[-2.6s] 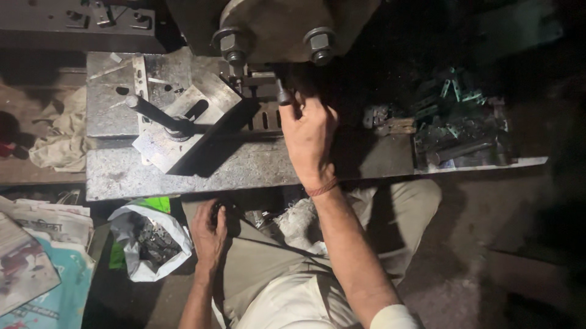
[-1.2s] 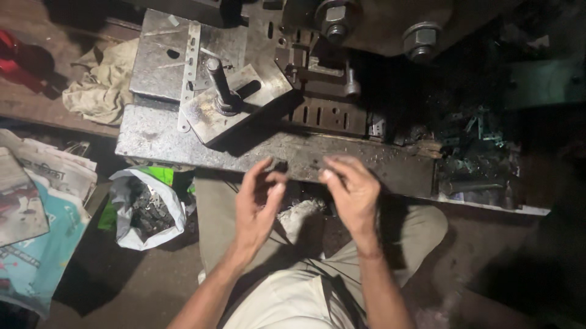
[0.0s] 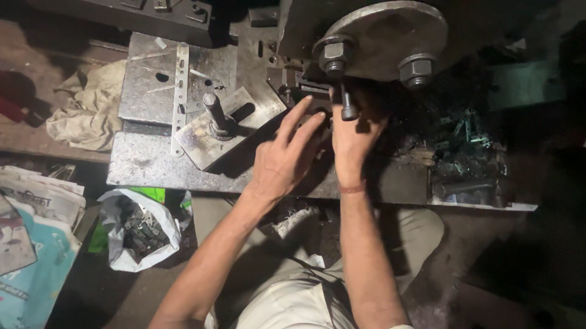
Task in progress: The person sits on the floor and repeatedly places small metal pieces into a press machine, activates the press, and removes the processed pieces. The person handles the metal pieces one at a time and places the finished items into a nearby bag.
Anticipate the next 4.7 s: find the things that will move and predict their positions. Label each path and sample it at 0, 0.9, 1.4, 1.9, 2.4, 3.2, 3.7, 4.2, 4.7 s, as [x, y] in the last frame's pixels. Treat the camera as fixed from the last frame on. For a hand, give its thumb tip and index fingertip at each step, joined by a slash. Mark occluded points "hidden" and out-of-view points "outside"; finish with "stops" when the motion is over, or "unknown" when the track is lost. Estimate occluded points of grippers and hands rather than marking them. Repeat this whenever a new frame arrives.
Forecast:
small perforated metal strip: hidden hidden hidden [387, 182] [344, 191] [325, 100] [322, 161] [358, 144] [305, 84]
left hand: [316, 145]/[320, 115] [292, 139]/[311, 101] [294, 176]/[301, 165] [331, 192]/[330, 167] [345, 189]/[342, 163] [298, 168]/[291, 139] [297, 153]/[287, 129] [281, 115]/[268, 105] [268, 160]/[254, 143]
right hand: [335, 95]/[346, 91] [405, 182]/[420, 174] [382, 162]/[391, 163] [380, 189]/[385, 191] [342, 201]/[346, 190] [326, 112]/[331, 117] [338, 172]/[337, 162] [366, 143]/[366, 134] [338, 103]/[362, 101]

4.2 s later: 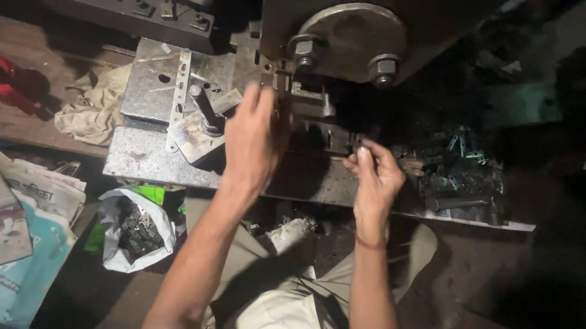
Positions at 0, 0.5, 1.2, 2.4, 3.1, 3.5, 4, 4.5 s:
small perforated metal strip: [355, 146] [309, 93] [305, 87] [301, 103] stops
small perforated metal strip: hidden hidden hidden hidden [336, 196] [334, 171] [338, 163] [342, 153]
left hand: [285, 119]/[274, 108] [272, 160]/[259, 144] [293, 138]/[297, 92] [267, 228]/[273, 202] [331, 181]/[334, 176] [312, 183]/[298, 151] [272, 164]/[260, 150] [269, 161]/[259, 149]
right hand: [364, 150]/[365, 141] [340, 113]/[363, 112] [324, 94]/[334, 100] [361, 148]/[373, 147] [338, 202]/[341, 190] [332, 190]/[340, 172] [326, 126]/[333, 122] [340, 153]/[341, 149]

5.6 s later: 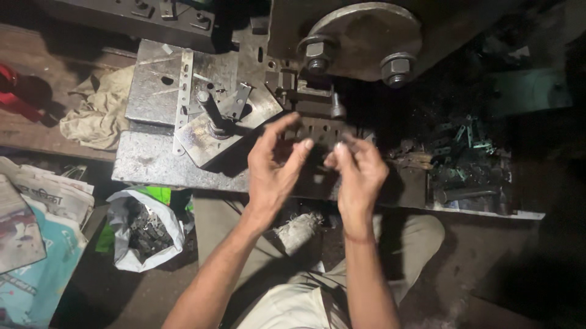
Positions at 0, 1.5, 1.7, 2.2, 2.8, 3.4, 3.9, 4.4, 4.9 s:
small perforated metal strip: [240, 100] [240, 100] [245, 114] [255, 147] [267, 182] hidden hidden hidden hidden
small perforated metal strip: [328, 142] [316, 87] [300, 90] [300, 90] [300, 90] [300, 90] [300, 90] hidden hidden
small perforated metal strip: hidden hidden hidden hidden hidden hidden [393, 145] [339, 103] [316, 112]
left hand: [309, 143]/[296, 117] [290, 127]/[293, 78] [259, 132]/[256, 80] [242, 173]/[259, 135] [272, 191]/[265, 173] [138, 230]/[112, 215] [152, 241]/[123, 229] [248, 213]/[248, 191] [252, 217]/[252, 199]
right hand: [339, 147]/[344, 137] [360, 128]/[371, 119] [344, 160]/[354, 143] [295, 177]/[295, 170] [273, 186]/[276, 176] [393, 138]/[408, 138] [394, 163]/[402, 165] [333, 118]/[334, 116] [326, 131]/[329, 124]

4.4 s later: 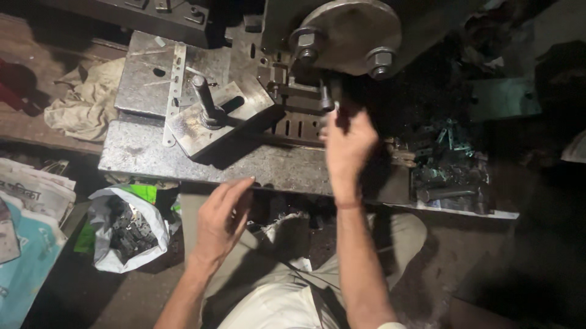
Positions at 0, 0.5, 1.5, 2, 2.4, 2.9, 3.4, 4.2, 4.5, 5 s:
small perforated metal strip: [336, 99] [315, 106] [330, 158] [339, 135] [332, 128] [331, 115] [308, 87] [309, 88] [309, 88] [296, 84]
left hand: [248, 203]/[249, 180] [251, 207]/[252, 189] [302, 151]/[302, 144] [269, 105]/[254, 67] [265, 140]/[263, 122] [115, 219]/[107, 219] [222, 204]/[219, 184] [293, 124]/[299, 84] [282, 127]/[294, 86] [290, 173]/[294, 161]
right hand: [330, 113]/[331, 111] [324, 124]/[327, 118] [362, 173]/[370, 158] [340, 150]/[338, 143] [342, 143]/[347, 135] [343, 124]/[353, 118] [337, 103]/[355, 92] [326, 100]/[325, 110] [363, 130]/[377, 116] [364, 177]/[373, 168]

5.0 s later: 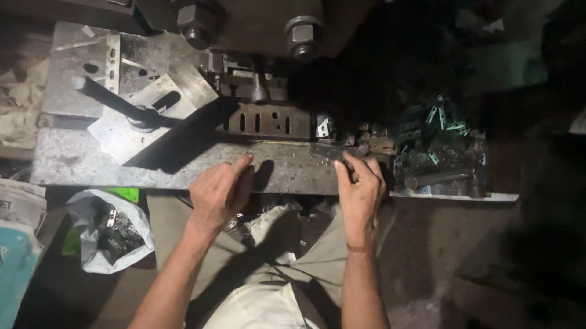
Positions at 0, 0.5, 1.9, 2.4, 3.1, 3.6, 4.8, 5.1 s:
small perforated metal strip: [328, 154] hidden [289, 93] [263, 88] [253, 112] [243, 70] [233, 74] [229, 77]
left hand: [249, 169]/[248, 157] [251, 175]/[250, 160] [233, 174]/[229, 164] [236, 175]/[231, 164] [230, 164]/[224, 149] [230, 146]/[217, 115] [233, 120]/[229, 66] [229, 130]/[226, 86]
right hand: [338, 164]/[347, 153] [351, 164]/[358, 162] [299, 109]/[307, 93] [292, 108]/[293, 101] [282, 120]/[278, 112] [283, 83]/[288, 80] [283, 87]/[295, 79] [351, 152]/[363, 139]

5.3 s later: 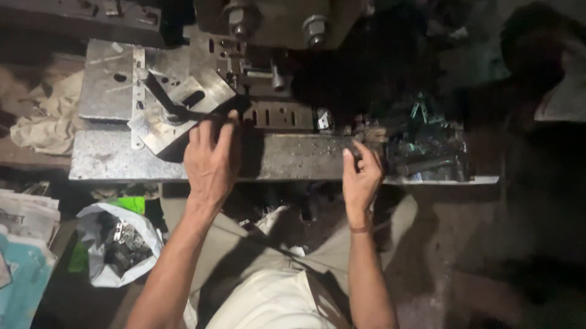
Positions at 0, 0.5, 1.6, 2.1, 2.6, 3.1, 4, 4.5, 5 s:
small perforated metal strip: hidden hidden [319, 117] [287, 98] [307, 110] [282, 96] [248, 101] [282, 152] [274, 153]
left hand: [233, 142]/[236, 113] [222, 153]/[226, 134] [116, 249]/[108, 247] [165, 251]/[146, 241] [162, 262]/[149, 253] [161, 259]/[150, 251] [169, 261]/[160, 252] [170, 238]/[164, 224] [261, 150]/[260, 140]
right hand: [347, 154]/[354, 143] [339, 128]/[343, 127] [313, 130]/[313, 122] [284, 98]/[290, 114] [312, 105]/[310, 108] [283, 107]/[287, 108] [255, 118]/[250, 123] [288, 159]/[282, 150] [291, 159]/[290, 149]

